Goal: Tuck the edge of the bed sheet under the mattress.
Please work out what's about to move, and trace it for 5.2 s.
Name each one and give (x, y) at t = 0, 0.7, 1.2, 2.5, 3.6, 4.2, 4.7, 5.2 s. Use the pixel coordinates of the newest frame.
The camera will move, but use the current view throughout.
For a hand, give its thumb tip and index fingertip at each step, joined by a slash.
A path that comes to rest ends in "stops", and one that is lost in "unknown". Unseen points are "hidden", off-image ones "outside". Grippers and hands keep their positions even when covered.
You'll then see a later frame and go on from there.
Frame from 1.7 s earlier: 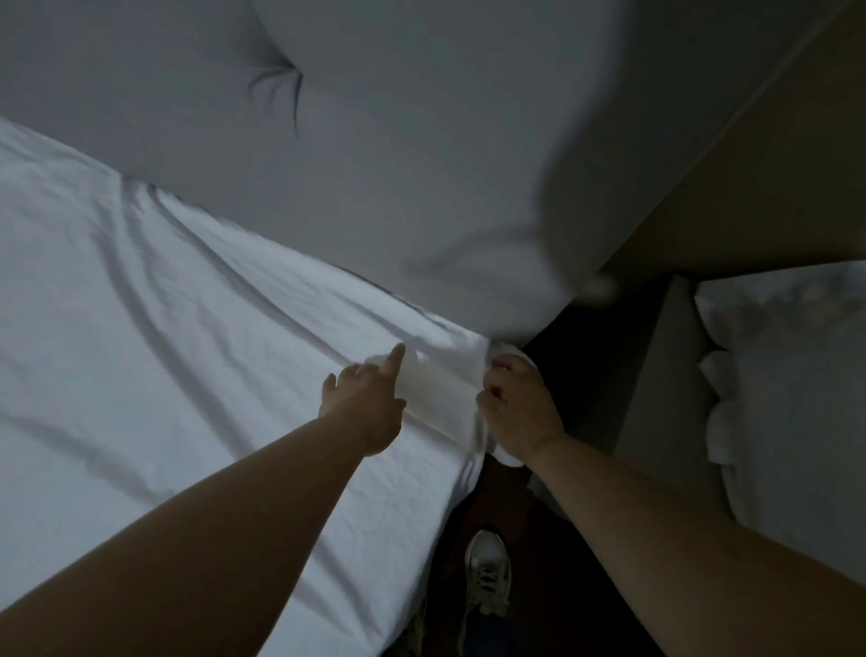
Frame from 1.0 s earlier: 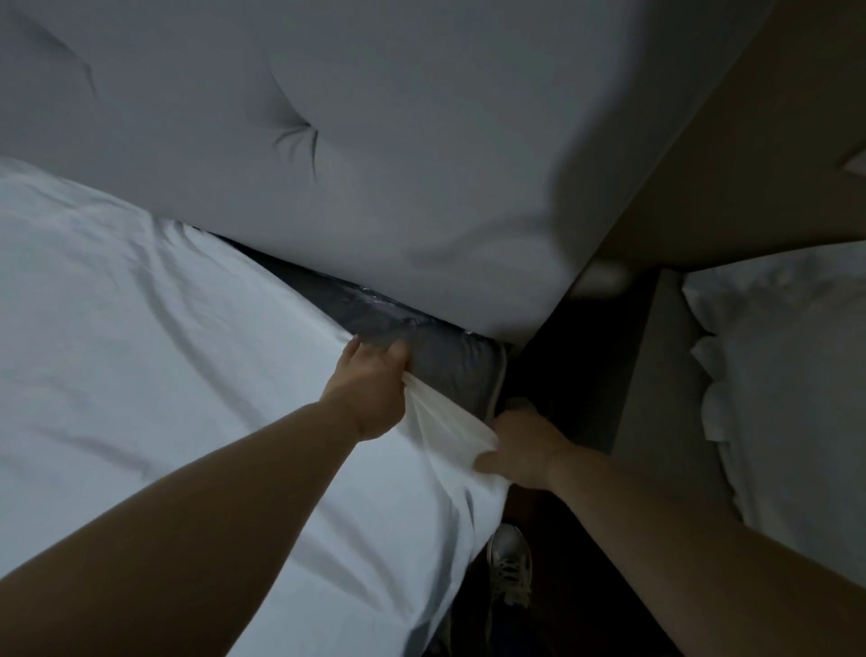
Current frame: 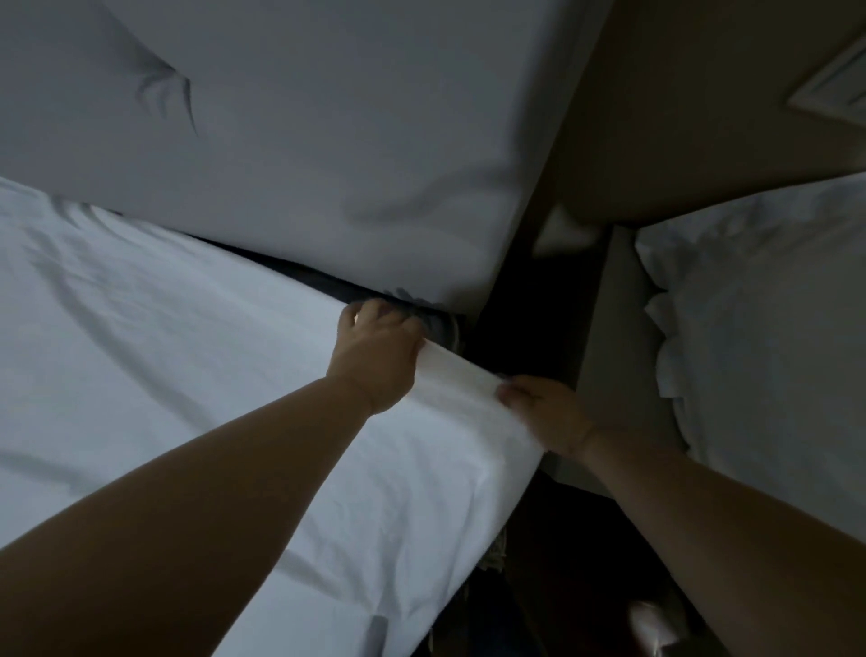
white bed sheet: (210, 373) (185, 370) (230, 362) (74, 394) (2, 379) outside outside outside
left hand: (417, 332)/(418, 327) (376, 348)/(375, 339) (407, 310)/(399, 302) (246, 383)/(225, 340) (98, 372)/(69, 354) (41, 351)/(21, 355) (46, 351)/(14, 344) (46, 350)/(8, 342)
right hand: (497, 379)/(499, 388) (478, 370)/(473, 382) (485, 318)/(491, 334) (271, 301)/(300, 274) (163, 270)/(197, 230) (96, 257)/(121, 209) (57, 247)/(75, 198) (82, 306)/(87, 254)

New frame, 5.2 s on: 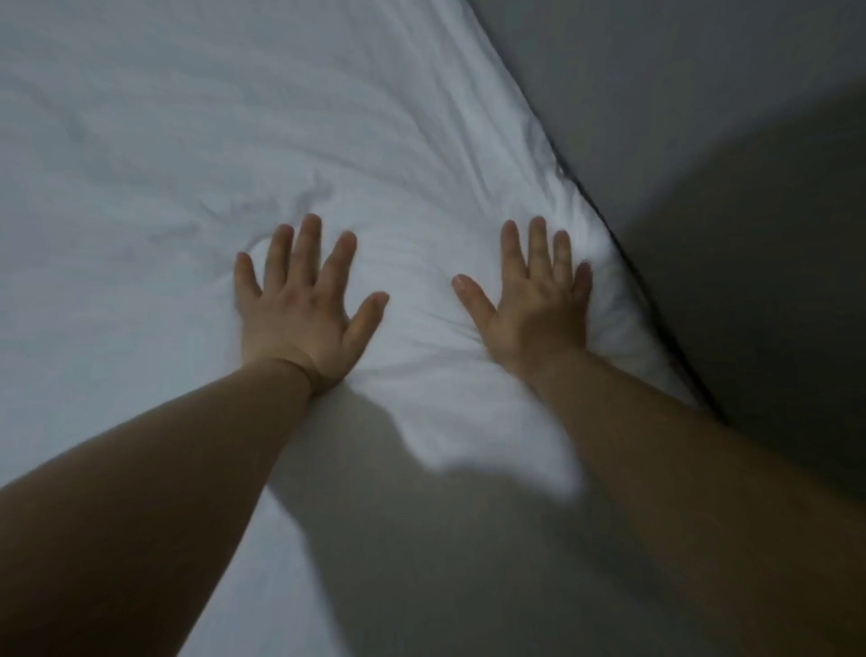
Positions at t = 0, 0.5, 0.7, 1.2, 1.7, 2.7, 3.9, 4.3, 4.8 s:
white bed sheet: (338, 217) (330, 357) (333, 504) outside outside outside outside hidden hidden
left hand: (376, 291)/(342, 233) (478, 542)/(432, 428) outside/(393, 587) outside outside unknown
right hand: (457, 280)/(509, 224) (551, 502)/(621, 429) outside outside outside outside outside unknown

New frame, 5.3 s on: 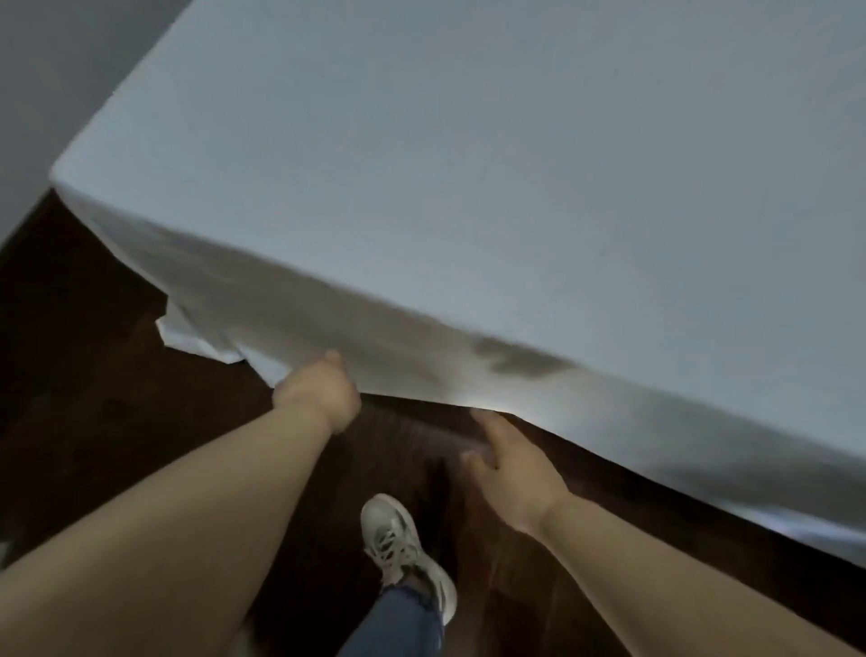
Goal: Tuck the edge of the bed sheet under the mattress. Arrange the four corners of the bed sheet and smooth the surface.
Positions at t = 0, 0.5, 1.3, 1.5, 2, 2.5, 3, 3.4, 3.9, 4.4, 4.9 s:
white bed sheet: (514, 217) (514, 217) (572, 366) (553, 364) (577, 353) (587, 352) (428, 275) (428, 275) (428, 275) (290, 213) (239, 232)
left hand: (346, 375)/(332, 363) (497, 460)/(497, 433) (466, 447)/(480, 431) (469, 456)/(471, 452) (456, 454)/(464, 418) (466, 453)/(471, 435) (314, 423)/(312, 409) (157, 410)/(159, 395) (132, 366)/(136, 354) (187, 340)/(157, 327) (47, 350)/(58, 351)
right hand: (467, 450)/(471, 406) (596, 510)/(604, 503) (559, 488)/(570, 462) (530, 489)/(548, 458) (613, 527)/(626, 509) (606, 512)/(618, 498) (373, 430)/(378, 413) (220, 386)/(231, 367) (193, 365)/(201, 347) (221, 350)/(212, 343) (197, 347)/(198, 338)

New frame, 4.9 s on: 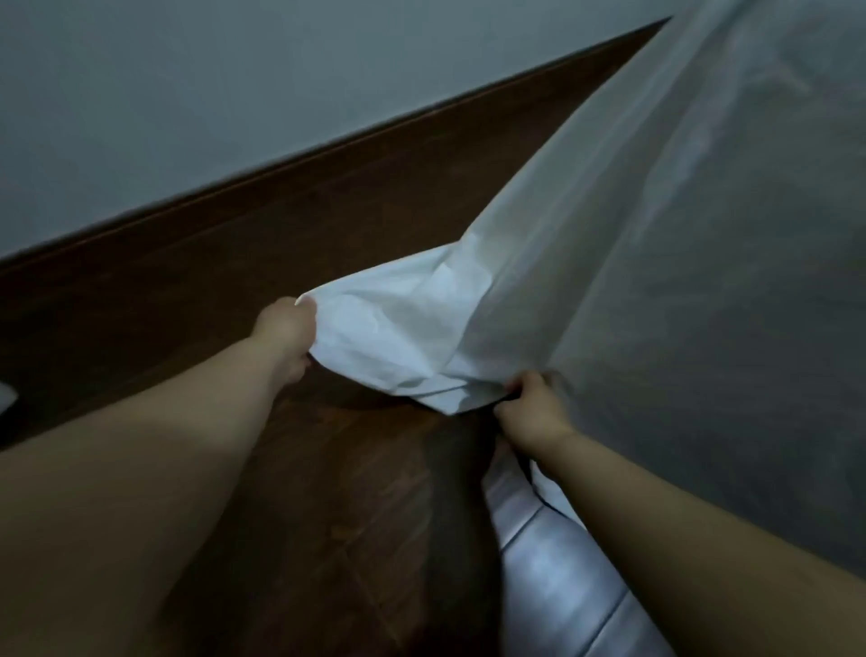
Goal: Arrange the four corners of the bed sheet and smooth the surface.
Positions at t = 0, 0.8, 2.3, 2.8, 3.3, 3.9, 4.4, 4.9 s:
white bed sheet: (677, 271) (664, 274) (646, 277) (649, 258) (706, 258) (743, 274) (714, 260) (724, 270)
left hand: (308, 293)/(307, 301) (427, 344)/(419, 368) (408, 427)/(368, 370) (315, 362)/(311, 377) (475, 457)/(471, 439) (543, 359)/(621, 333) (454, 290)/(440, 278) (489, 372)/(523, 315)
right hand: (506, 407)/(503, 391) (452, 338)/(443, 345) (452, 357)/(440, 347) (493, 294)/(507, 310) (422, 365)/(453, 327) (522, 411)/(518, 400) (591, 394)/(597, 381) (506, 416)/(508, 402)

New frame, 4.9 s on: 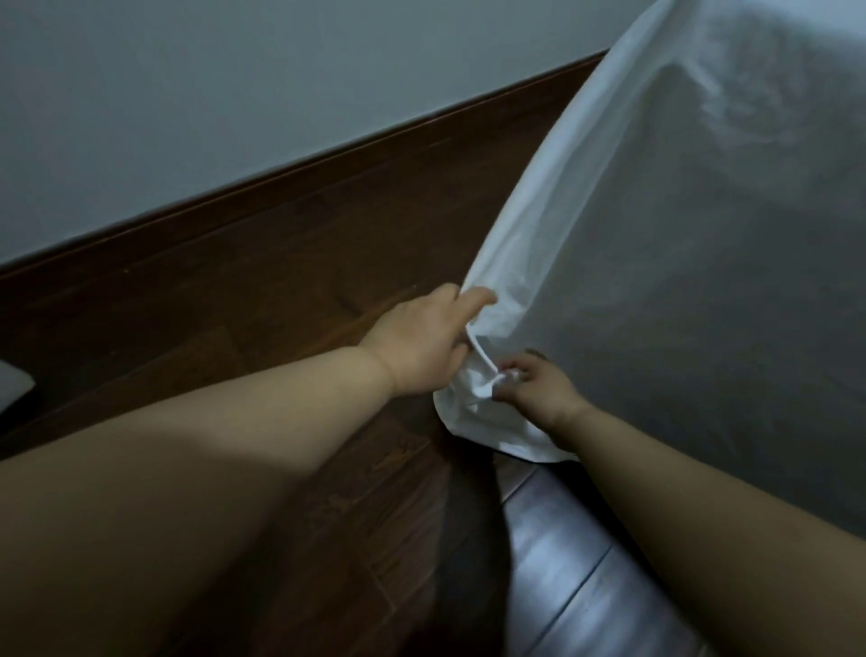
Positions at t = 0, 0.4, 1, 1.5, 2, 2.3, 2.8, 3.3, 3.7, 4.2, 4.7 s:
white bed sheet: (690, 257) (710, 271) (728, 282) (698, 281) (698, 291) (692, 287) (737, 296) (739, 301) (730, 320) (739, 327) (766, 302)
left hand: (467, 343)/(497, 293) (508, 355)/(480, 272) (551, 350)/(541, 352) (513, 438)/(502, 423) (506, 463)/(519, 461) (502, 432)/(491, 422) (535, 418)/(521, 417) (563, 415)/(565, 413) (555, 397)/(567, 407) (581, 410)/(570, 398) (599, 375)/(596, 339)
right hand: (488, 389)/(490, 378) (482, 417)/(487, 377) (560, 427)/(552, 425) (519, 398)/(509, 402) (515, 405)/(514, 390) (546, 422)/(542, 417) (599, 415)/(604, 424) (635, 436)/(631, 432) (561, 427)/(558, 425) (602, 443)/(582, 469) (585, 424)/(576, 454)

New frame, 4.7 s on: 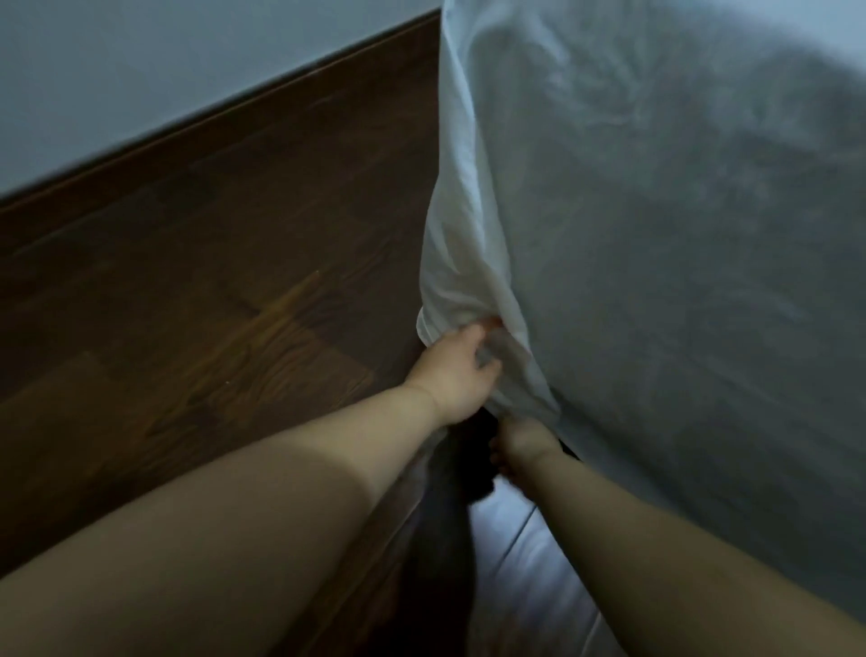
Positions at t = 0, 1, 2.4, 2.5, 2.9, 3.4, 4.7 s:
white bed sheet: (649, 271) outside outside outside outside outside (822, 63)

